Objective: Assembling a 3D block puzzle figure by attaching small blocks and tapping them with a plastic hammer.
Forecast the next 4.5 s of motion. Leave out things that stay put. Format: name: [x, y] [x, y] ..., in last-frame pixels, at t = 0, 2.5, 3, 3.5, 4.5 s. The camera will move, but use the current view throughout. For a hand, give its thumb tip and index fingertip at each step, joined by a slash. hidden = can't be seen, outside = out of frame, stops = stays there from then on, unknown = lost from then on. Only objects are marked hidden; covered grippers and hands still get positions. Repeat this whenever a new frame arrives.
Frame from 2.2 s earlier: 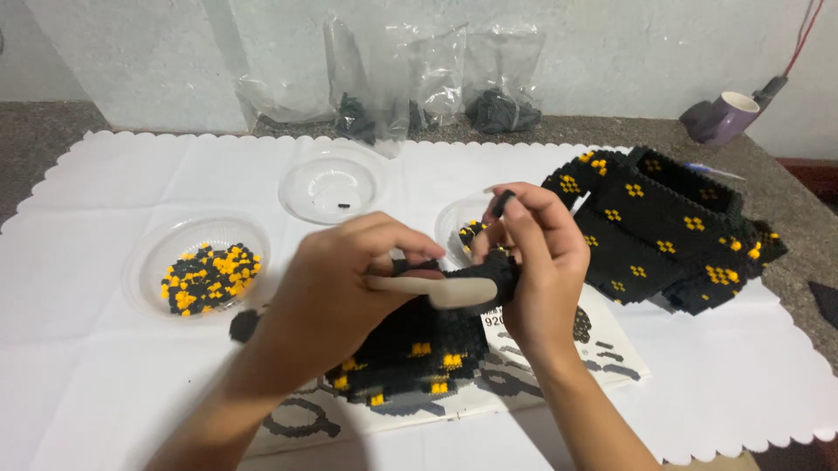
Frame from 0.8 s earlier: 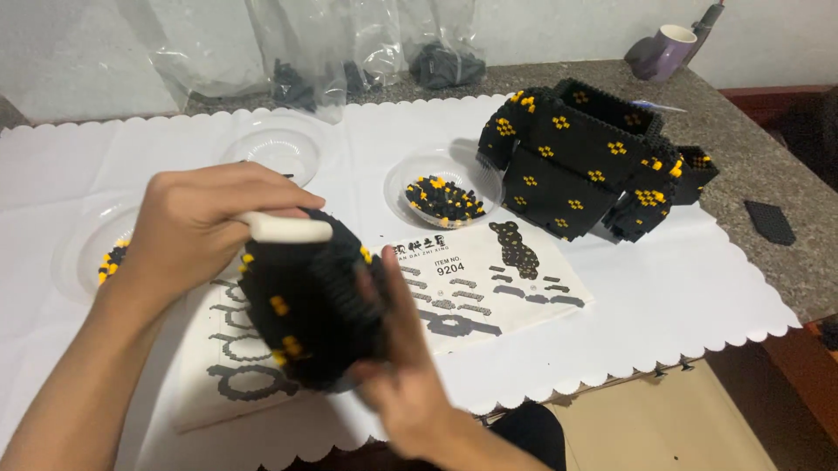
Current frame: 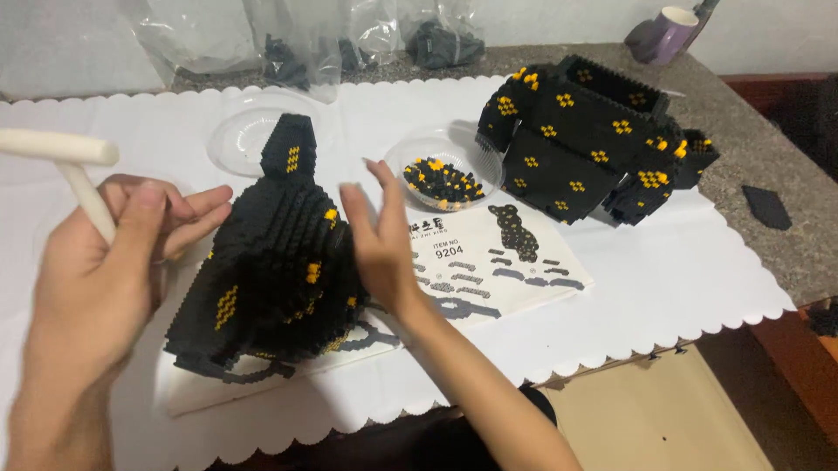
white plastic hammer: [73, 173] hidden hidden [89, 294] outside
black and yellow block bear head: [272, 268] [335, 235] [330, 234] [325, 246] [251, 265]
right hand: [345, 199]/[367, 166] [415, 218]/[434, 194] [411, 214]/[429, 192] [402, 229]/[426, 200] [217, 239]/[210, 209]

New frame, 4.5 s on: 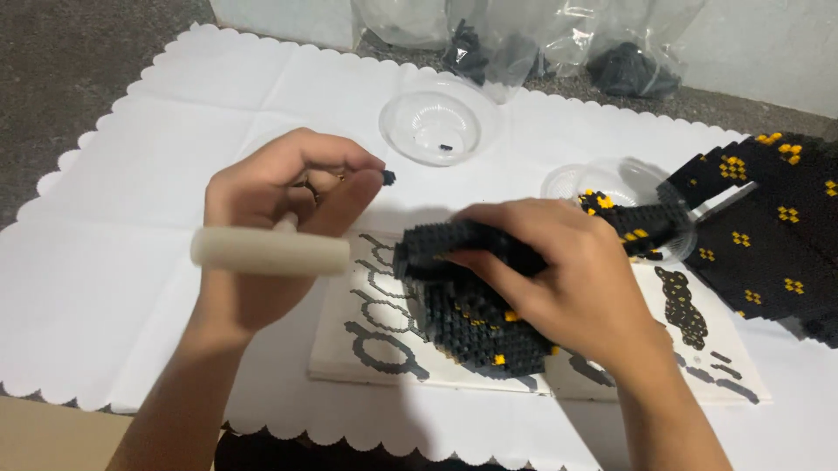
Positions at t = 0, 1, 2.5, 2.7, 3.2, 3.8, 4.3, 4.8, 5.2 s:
white plastic hammer: [275, 246] [347, 343] [316, 333] [338, 290] [384, 283] [453, 223] [394, 154] [411, 236] [395, 220]
black and yellow block bear head: [491, 294] [505, 323] [535, 331] [516, 329] [505, 329] [496, 306] [497, 307] [500, 313] [504, 315]
small black block: [388, 177] [430, 262] [433, 261] [435, 253] hidden hidden hidden hidden hidden
left hand: [372, 179]/[372, 176] [419, 260]/[421, 255] [410, 264]/[425, 259] [418, 262]/[424, 247] [420, 275]/[440, 267] [398, 222]/[433, 235] [412, 203]/[423, 193] [352, 266]/[414, 227] [331, 257]/[387, 201]
right hand: [466, 255]/[463, 220] [497, 281]/[478, 263] [511, 279]/[497, 259] [494, 287]/[503, 263] [498, 278]/[505, 252] [469, 239]/[476, 194] [463, 247]/[444, 210] stops

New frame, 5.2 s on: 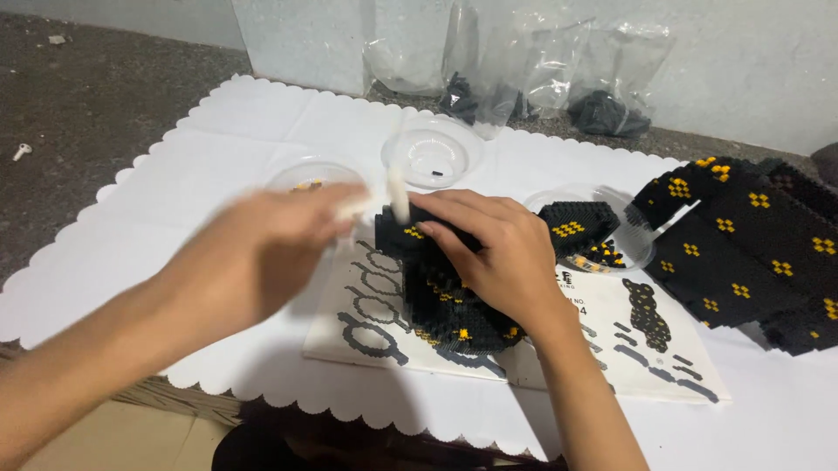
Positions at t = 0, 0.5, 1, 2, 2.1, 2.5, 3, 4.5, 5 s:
white plastic hammer: [375, 203] [393, 211] [387, 189] [409, 197] [406, 174] [423, 188] [410, 171] [395, 178] [394, 176]
black and yellow block bear head: [458, 281] [465, 281] [466, 280] [464, 279] [466, 276] [466, 276] [488, 276] [480, 268] [484, 270]
small black block: hidden hidden hidden hidden hidden hidden hidden [606, 234] [712, 211]
left hand: [324, 224]/[370, 192] [344, 234]/[399, 228] [355, 219]/[381, 172] [369, 214]/[399, 193] [386, 195]/[404, 182] [414, 207]/[427, 202] [401, 205]/[409, 193] [378, 194]/[407, 205] [375, 191]/[406, 202]
right hand: [424, 226]/[412, 198] [429, 225]/[423, 193] [428, 228]/[428, 198] [431, 226]/[429, 203] [425, 225]/[425, 196] [429, 228]/[435, 197] [552, 191]/[543, 166] [601, 238]/[596, 229] [716, 213]/[723, 192]

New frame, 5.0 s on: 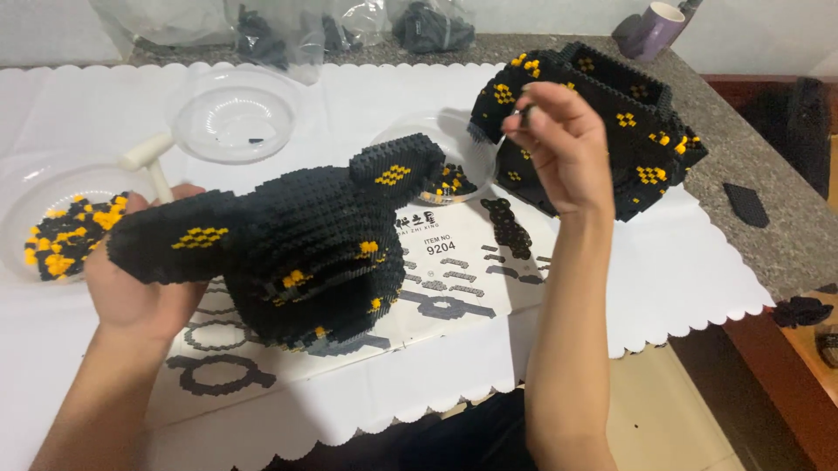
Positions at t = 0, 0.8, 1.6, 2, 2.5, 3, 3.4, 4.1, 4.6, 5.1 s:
white plastic hammer: [156, 170] [141, 169] [136, 169] [45, 183] [44, 195] [63, 192] [73, 194] [103, 219] [123, 220] [125, 218]
black and yellow block bear head: [312, 255] [312, 253] [313, 252] [314, 252] [272, 260] [193, 279] [194, 269] [196, 268] [201, 278] [203, 281]
small black block: [526, 115] [563, 111] [567, 104] [560, 102] [388, 121] [160, 205] [164, 207] [154, 203] [158, 207] [162, 205]
left hand: [133, 198]/[193, 198] [121, 195]/[183, 196] [117, 194]/[180, 194] [59, 232]/[124, 208] [121, 221]/[143, 209] [94, 223]/[148, 209] [105, 228]/[144, 211] [127, 233]/[142, 200] [143, 234]/[148, 209] [147, 241]/[148, 219]
right hand: [529, 116]/[531, 92] [568, 114]/[576, 89] [570, 107]/[584, 90] [563, 107]/[578, 87] [396, 137]/[404, 87] [180, 206]/[149, 155] [179, 220]/[144, 162] [168, 207]/[156, 171] [173, 206]/[163, 176] [179, 208]/[169, 172]

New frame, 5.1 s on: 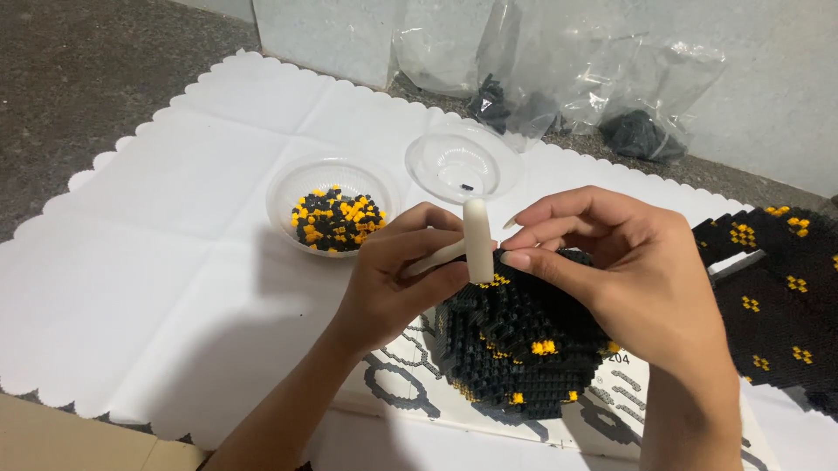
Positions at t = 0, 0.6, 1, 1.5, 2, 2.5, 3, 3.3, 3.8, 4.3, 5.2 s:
white plastic hammer: [458, 247] [464, 268] [447, 282] [525, 181] [496, 245] [579, 213] [454, 236] [488, 237] [579, 201] [527, 206] [510, 243]
black and yellow block bear head: [516, 331] [517, 332] [524, 332] [543, 341] [546, 340] [547, 340] [553, 350] [559, 349] [561, 345] [558, 341] [549, 339]
left hand: [468, 272]/[473, 254] [478, 274]/[486, 249] [479, 288]/[487, 250] [460, 224]/[504, 171] [435, 284]/[489, 233] [489, 271]/[564, 203] [375, 293]/[445, 228] [406, 280]/[475, 228] [500, 267]/[553, 192] [444, 267]/[493, 216] [418, 297]/[511, 240]
right hand: [512, 259]/[519, 229] [516, 252]/[533, 223] [513, 268]/[515, 235] [527, 292]/[529, 226] [535, 303]/[521, 218] [528, 303]/[513, 254] [531, 309]/[516, 260] [528, 299]/[522, 255] [533, 296]/[524, 255] [526, 294]/[519, 253] [521, 295]/[515, 253]

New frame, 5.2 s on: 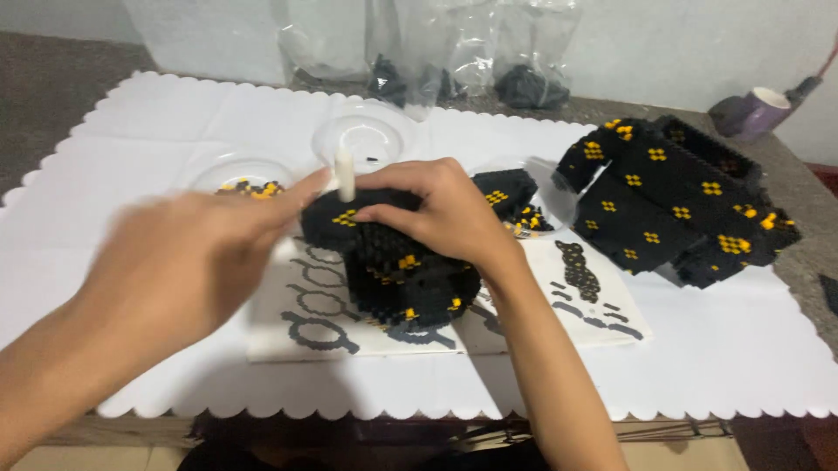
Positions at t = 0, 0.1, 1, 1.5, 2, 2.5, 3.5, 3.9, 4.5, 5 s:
white plastic hammer: [335, 178] [325, 157] [314, 129] [335, 216] [307, 113] [197, 191] [270, 169] [270, 173] [265, 178] [312, 146]
small black block: hidden hidden hidden hidden hidden hidden [564, 182] [657, 174] [635, 174] [597, 171]
left hand: [266, 232]/[338, 177] [248, 216]/[317, 155] [264, 189]/[303, 122] [276, 236]/[346, 198] [258, 203]/[310, 143] [253, 229]/[249, 177] [348, 230]/[310, 174] [338, 233]/[310, 177] [291, 202]/[291, 161] [323, 193]/[339, 187]
right hand: [359, 219]/[348, 187] [359, 221]/[354, 177] [358, 224]/[360, 124] [357, 226]/[356, 126] [356, 226]/[353, 134] [568, 150]/[561, 146] [568, 189]/[564, 180] [658, 180]/[657, 160] [637, 178]/[634, 163] [601, 177]/[605, 161]

